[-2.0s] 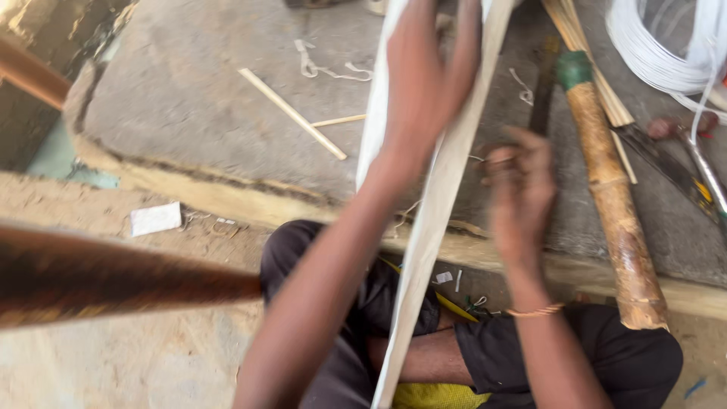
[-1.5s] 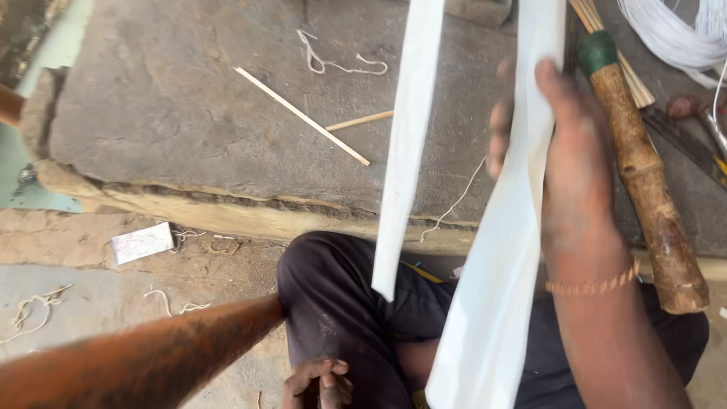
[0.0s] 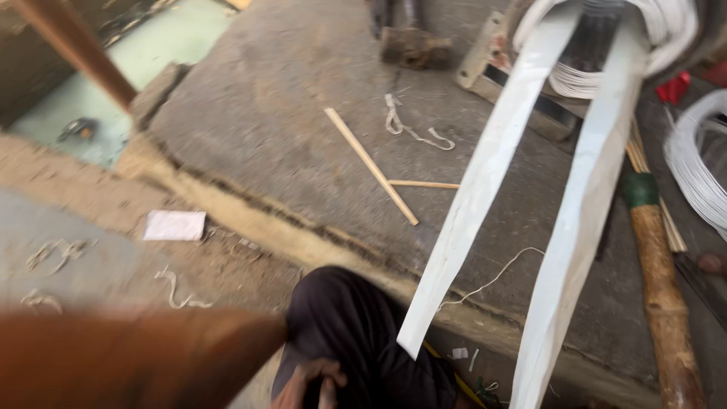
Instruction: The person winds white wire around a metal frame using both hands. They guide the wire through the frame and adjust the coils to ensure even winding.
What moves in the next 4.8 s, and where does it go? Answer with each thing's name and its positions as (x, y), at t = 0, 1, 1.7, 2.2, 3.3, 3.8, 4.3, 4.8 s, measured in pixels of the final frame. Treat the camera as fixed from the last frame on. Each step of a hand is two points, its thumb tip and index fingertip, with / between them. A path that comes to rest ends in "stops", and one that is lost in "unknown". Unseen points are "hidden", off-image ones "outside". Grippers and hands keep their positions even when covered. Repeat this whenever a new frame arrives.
metal motor stator frame with white wire coils: (596, 40) (596, 40) (596, 40) (604, 22) (599, 34) (587, 38) (582, 42) (589, 29)
left hand: (326, 364)/(328, 351) (330, 367)/(332, 351) (305, 298)/(305, 285) (494, 18)/outside (501, 81)/(475, 31) (506, 78)/(458, 48) (509, 71)/(459, 47) (501, 77)/(469, 41)
right hand: (499, 361)/(487, 309) outside/(289, 408) outside (584, 124)/(599, 106) (561, 123)/(583, 113) (520, 138)/(570, 69) (510, 154)/(554, 77) (553, 128)/(555, 113)

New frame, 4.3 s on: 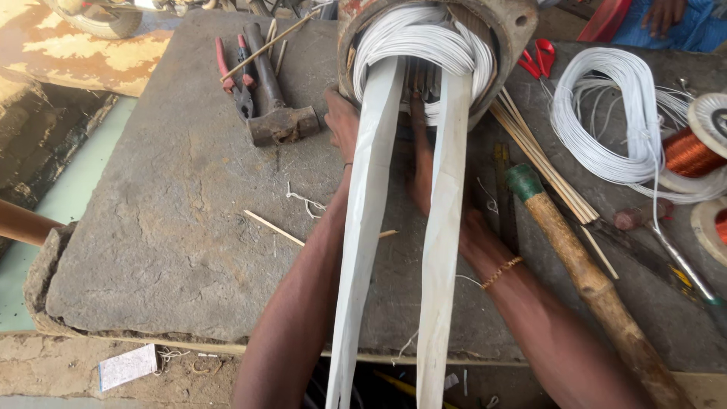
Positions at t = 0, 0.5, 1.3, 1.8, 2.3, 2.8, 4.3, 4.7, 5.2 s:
metal motor stator frame with white wire coils: (429, 57) (427, 45) (418, 63) (403, 58) stops
left hand: (388, 96)/(337, 89) (381, 105)/(342, 83) (371, 103)/(333, 74) (361, 112)/(325, 87) (355, 111)/(318, 81) (357, 110)/(322, 83) (357, 110)/(319, 80) (358, 110)/(322, 82) (360, 109)/(325, 83)
right hand: (418, 171)/(418, 95) (441, 138)/(438, 123) (425, 120)/(475, 88) (421, 126)/(470, 93) (419, 126)/(472, 97) (418, 126)/(465, 96) stops

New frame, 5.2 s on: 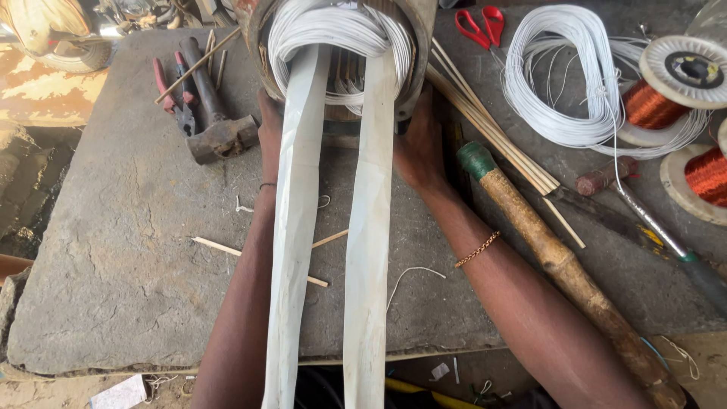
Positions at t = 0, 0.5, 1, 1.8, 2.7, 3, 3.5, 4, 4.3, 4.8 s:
metal motor stator frame with white wire coils: (338, 52) (340, 53) (342, 52) (344, 53) (359, 52) (373, 42) (367, 42) (354, 55) (351, 54) (360, 48)
left hand: (312, 107)/(273, 86) (313, 103)/(272, 81) (314, 106)/(273, 82) (322, 99)/(280, 95) (319, 90)/(272, 83) (324, 87)/(275, 72) (330, 89)/(288, 71) (317, 97)/(266, 77) (316, 97)/(273, 81) (320, 98)/(279, 81)
right hand: (370, 113)/(416, 72) (378, 111)/(409, 72) (397, 107)/(416, 67) (382, 106)/(407, 72) (393, 107)/(408, 76) (399, 102)/(409, 77) (397, 101)/(409, 75) (387, 106)/(405, 78) (386, 103)/(403, 75) (394, 98)/(402, 79)

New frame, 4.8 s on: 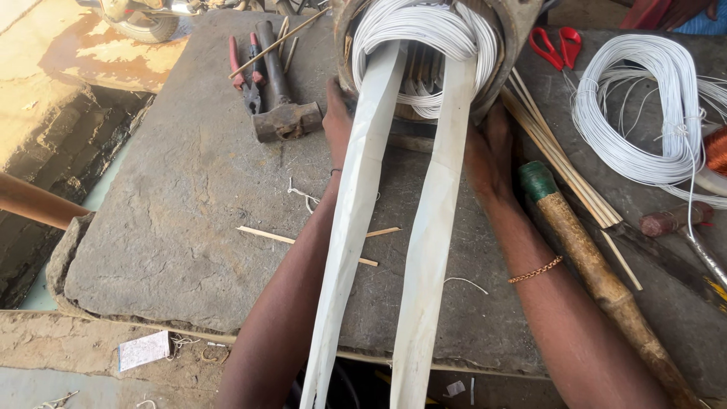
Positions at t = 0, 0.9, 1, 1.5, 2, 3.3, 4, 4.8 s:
metal motor stator frame with white wire coils: (429, 55) (419, 54) (418, 56) (428, 51) (439, 40) (438, 32) (404, 32) (413, 49)
left hand: (379, 98)/(342, 76) (375, 97)/(340, 74) (375, 97)/(338, 74) (377, 94)/(334, 68) (388, 89)/(346, 62) (387, 84)/(346, 59) (386, 84)/(349, 61) (334, 82)/(369, 83)
right hand: (457, 109)/(466, 91) (498, 116)/(585, 62) (495, 121)/(585, 70) (483, 116)/(555, 58) (448, 114)/(526, 61) (452, 103)/(485, 77) (431, 117)/(454, 95) (445, 115)/(471, 91)

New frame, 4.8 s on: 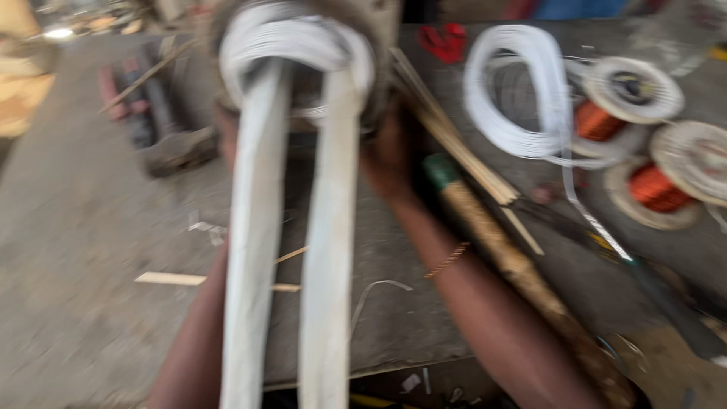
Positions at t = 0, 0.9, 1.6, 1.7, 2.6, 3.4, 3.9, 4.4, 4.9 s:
metal motor stator frame with white wire coils: (301, 59) (285, 60) (320, 91) (318, 95) (328, 119) (330, 118) (329, 118) (326, 118) (319, 117)
left hand: (228, 101)/(268, 97) (236, 112)/(251, 104) (295, 109)/(220, 79) (296, 109)/(223, 77) (285, 112)/(275, 113) (289, 107)/(277, 109) (292, 104)/(275, 105) unknown
right hand: (343, 122)/(366, 94) (335, 123)/(351, 99) (341, 123)/(372, 81) (341, 122)/(375, 81) (349, 119)/(373, 94) (348, 116)/(381, 89) (354, 122)/(380, 90) (358, 117)/(378, 93) (369, 109)/(384, 81)

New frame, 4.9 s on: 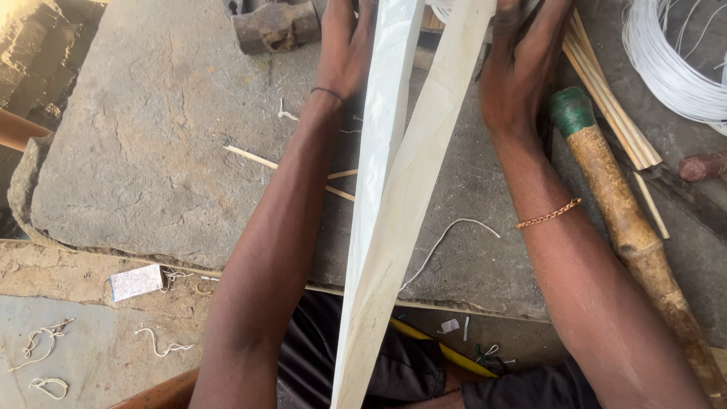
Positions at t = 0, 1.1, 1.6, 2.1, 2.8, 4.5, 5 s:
metal motor stator frame with white wire coils: (437, 18) outside (446, 1) (440, 8) outside outside outside

